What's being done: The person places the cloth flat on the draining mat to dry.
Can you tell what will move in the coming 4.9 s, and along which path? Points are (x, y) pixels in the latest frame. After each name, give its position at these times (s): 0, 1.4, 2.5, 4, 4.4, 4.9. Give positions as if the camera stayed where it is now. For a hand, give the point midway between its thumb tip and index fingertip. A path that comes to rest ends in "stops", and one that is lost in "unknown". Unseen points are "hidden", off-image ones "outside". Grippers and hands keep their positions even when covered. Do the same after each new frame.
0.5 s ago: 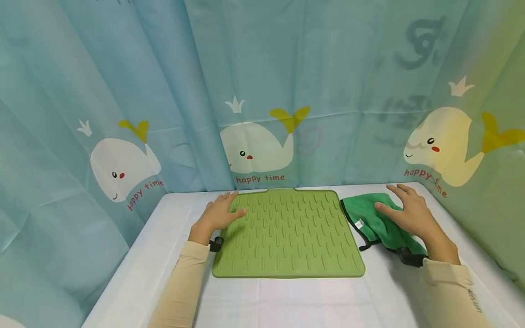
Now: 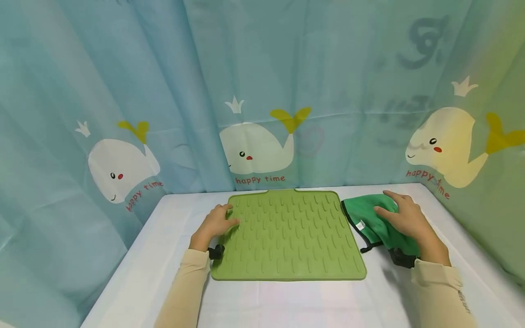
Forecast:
green cloth with black trim: (378, 223) (379, 219) (373, 213) (317, 216) (307, 213) (297, 199)
left hand: (234, 213) (223, 219) stops
right hand: (381, 200) (378, 219) (381, 204) (324, 201) (314, 195) (302, 181)

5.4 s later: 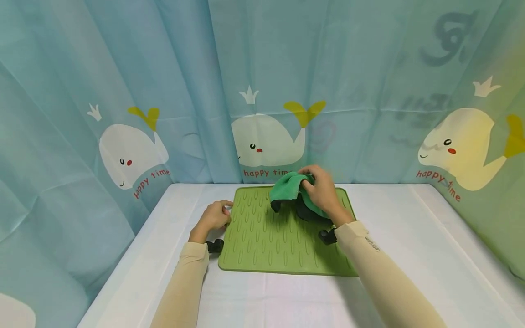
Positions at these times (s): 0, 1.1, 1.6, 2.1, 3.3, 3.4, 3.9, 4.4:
green cloth with black trim: (297, 192) (295, 209) (296, 211) (296, 210) (299, 208) (299, 208) (296, 215) (298, 220)
left hand: (230, 211) (230, 210) (247, 213) (267, 225) (256, 207) (255, 207) (251, 219) (258, 230)
right hand: (300, 177) (299, 208) (318, 213) (327, 235) (346, 219) (346, 218) (339, 226) (350, 241)

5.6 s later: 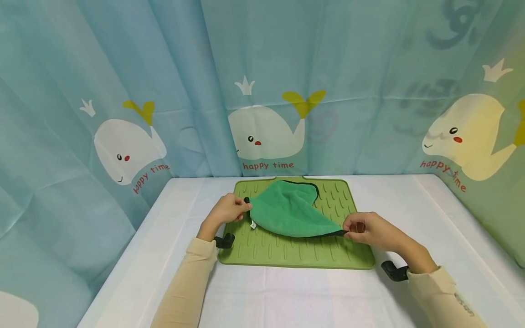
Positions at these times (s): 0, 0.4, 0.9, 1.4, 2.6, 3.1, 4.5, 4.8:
green cloth with black trim: (290, 211) (289, 213) (292, 213) (290, 210) (287, 222) (287, 224) (288, 224) (292, 220)
left hand: (247, 212) (248, 227) (251, 220) (242, 213) (243, 233) (241, 232) (242, 207) (243, 202)
right hand: (346, 237) (346, 239) (348, 239) (352, 240) (348, 259) (345, 247) (320, 205) (332, 190)

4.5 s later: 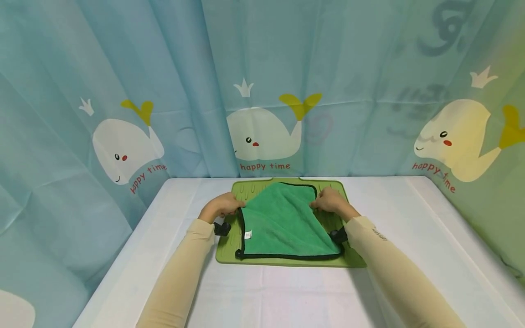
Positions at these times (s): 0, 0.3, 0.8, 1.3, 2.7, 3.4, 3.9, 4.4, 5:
left hand: (239, 207) (241, 201) (244, 199) (249, 196) (243, 228) (238, 235) (240, 232) (246, 194) (250, 191)
right hand: (317, 205) (328, 190) (332, 199) (330, 191) (344, 238) (351, 244) (350, 238) (338, 204) (326, 192)

